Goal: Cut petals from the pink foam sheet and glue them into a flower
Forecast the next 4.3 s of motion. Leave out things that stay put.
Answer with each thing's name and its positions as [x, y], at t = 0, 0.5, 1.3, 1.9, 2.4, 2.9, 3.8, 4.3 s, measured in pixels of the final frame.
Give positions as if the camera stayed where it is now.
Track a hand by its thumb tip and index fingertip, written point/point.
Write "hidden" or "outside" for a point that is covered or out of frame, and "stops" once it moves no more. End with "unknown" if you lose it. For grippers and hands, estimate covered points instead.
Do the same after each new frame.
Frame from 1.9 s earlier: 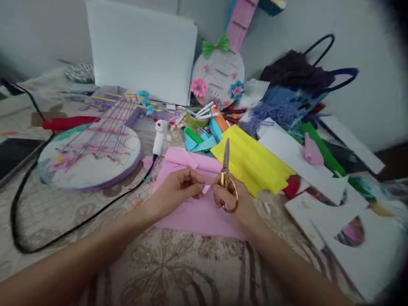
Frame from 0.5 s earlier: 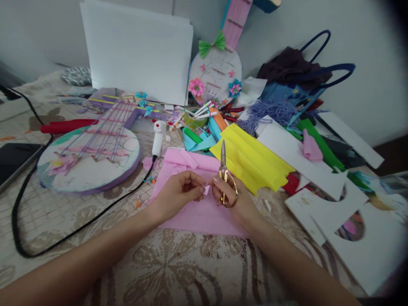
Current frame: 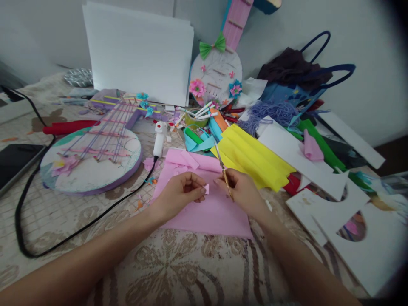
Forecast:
right hand: [216, 181]/[220, 185] [221, 178]/[218, 177] [211, 192]/[211, 194] [210, 192]/[211, 193] [211, 193]/[210, 194] [213, 184]/[213, 191] [213, 188]/[214, 190] [212, 187]/[212, 193]

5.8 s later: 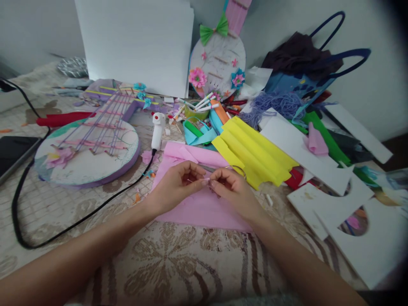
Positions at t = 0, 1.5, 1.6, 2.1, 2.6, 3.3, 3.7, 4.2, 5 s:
small pink petal piece: [207, 181] [198, 185] [198, 185] [198, 185] [202, 185] [204, 181] [204, 182] [201, 181] [204, 186]
left hand: [208, 183]/[206, 178] [197, 168]/[196, 172] [195, 166]/[195, 170] [197, 175]/[198, 178] [204, 180]/[203, 183] [207, 183]/[204, 188] [205, 182]/[203, 188] [204, 179]/[201, 184] [207, 180]/[206, 184]
right hand: [211, 183]/[212, 185] [211, 188]/[208, 188] [208, 191]/[203, 189] [208, 193]/[203, 193] [211, 185]/[203, 187] [208, 187]/[208, 189] [208, 188]/[208, 190] [222, 175]/[222, 175] [212, 185]/[210, 187]

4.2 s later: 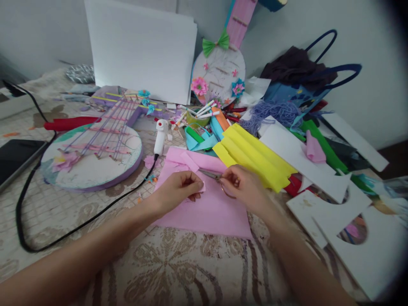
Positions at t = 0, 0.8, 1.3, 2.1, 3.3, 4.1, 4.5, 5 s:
gold-handled scissors: [219, 178] [220, 175] [220, 175] [220, 175] [225, 172] [220, 179] stops
right hand: [222, 181]/[223, 181] [213, 191]/[211, 193] [212, 191]/[209, 191] [211, 184]/[211, 190] [214, 185]/[216, 182] [211, 192]/[213, 192] [210, 191]/[213, 193] [208, 190]/[212, 193]

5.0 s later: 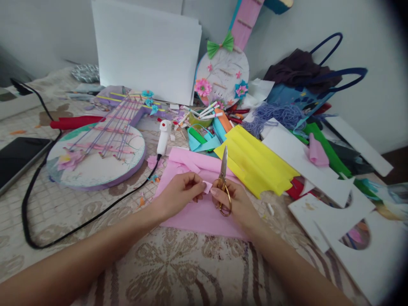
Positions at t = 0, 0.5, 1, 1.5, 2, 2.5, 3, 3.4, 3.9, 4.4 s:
gold-handled scissors: [222, 180] [222, 181] [223, 178] [216, 191] [210, 194] stops
small pink petal piece: [207, 187] [208, 187] [207, 183] [199, 171] [196, 170] stops
left hand: [209, 186]/[204, 192] [211, 190]/[206, 191] [209, 185]/[205, 189] [202, 173]/[197, 177] [200, 170]/[196, 176] [200, 171]/[196, 176] [199, 170]/[195, 175] [199, 170]/[194, 174] [198, 168]/[196, 173] [196, 166]/[194, 173]
right hand: [211, 192]/[214, 195] [212, 191]/[215, 195] [218, 182]/[213, 194] [212, 198]/[211, 203] [206, 198]/[211, 212] stops

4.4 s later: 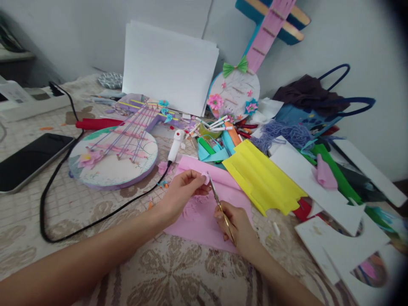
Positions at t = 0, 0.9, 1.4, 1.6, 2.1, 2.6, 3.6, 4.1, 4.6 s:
gold-handled scissors: [219, 205] [220, 204] [220, 205] [220, 205] [222, 205] [222, 203] [233, 195] [227, 196] [221, 204]
small pink petal piece: [206, 178] [207, 180] [206, 180] [206, 180] [206, 179] [207, 180] [217, 197] [214, 191] [207, 181]
left hand: [208, 177]/[205, 183] [210, 179]/[205, 185] [210, 179]/[204, 184] [209, 179]/[204, 184] [210, 178]/[204, 184] [210, 179]/[205, 184] [219, 197]/[215, 199] [218, 192]/[212, 197] [212, 182]/[205, 186]
right hand: [213, 212]/[218, 223] [220, 211]/[222, 226] [214, 212]/[220, 224] [213, 212]/[219, 224] [214, 213]/[222, 224] [223, 208]/[222, 224] [219, 205]/[222, 208] [223, 201]/[219, 213] [218, 209]/[221, 223]

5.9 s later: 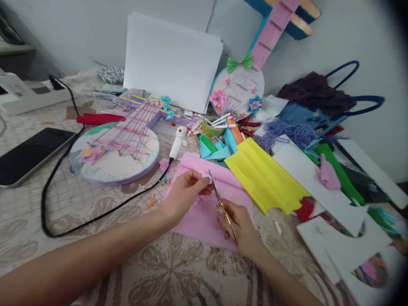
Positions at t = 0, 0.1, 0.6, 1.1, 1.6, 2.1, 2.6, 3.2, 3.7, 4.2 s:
gold-handled scissors: [221, 202] [221, 202] [226, 201] [228, 200] [235, 193] [228, 199] [223, 203] [222, 203] [222, 203] [232, 192]
small pink petal piece: [208, 178] [208, 178] [208, 178] [212, 182] [218, 196] [211, 183] [208, 178] [207, 178] [207, 178] [216, 194]
left hand: [212, 178]/[206, 182] [211, 178]/[205, 182] [213, 178]/[205, 183] [215, 183]/[209, 186] [222, 198]/[217, 199] [217, 184]/[211, 187] [214, 180]/[207, 183] [213, 179]/[206, 182] [213, 179]/[207, 182] [221, 196]/[216, 199]
right hand: [214, 208]/[220, 221] [214, 208]/[220, 221] [226, 203]/[227, 222] [227, 204]/[229, 220] [224, 205]/[224, 209] [224, 204]/[224, 216] [218, 209]/[221, 221] [217, 208]/[221, 221] [216, 209]/[221, 220] [218, 205]/[220, 206]

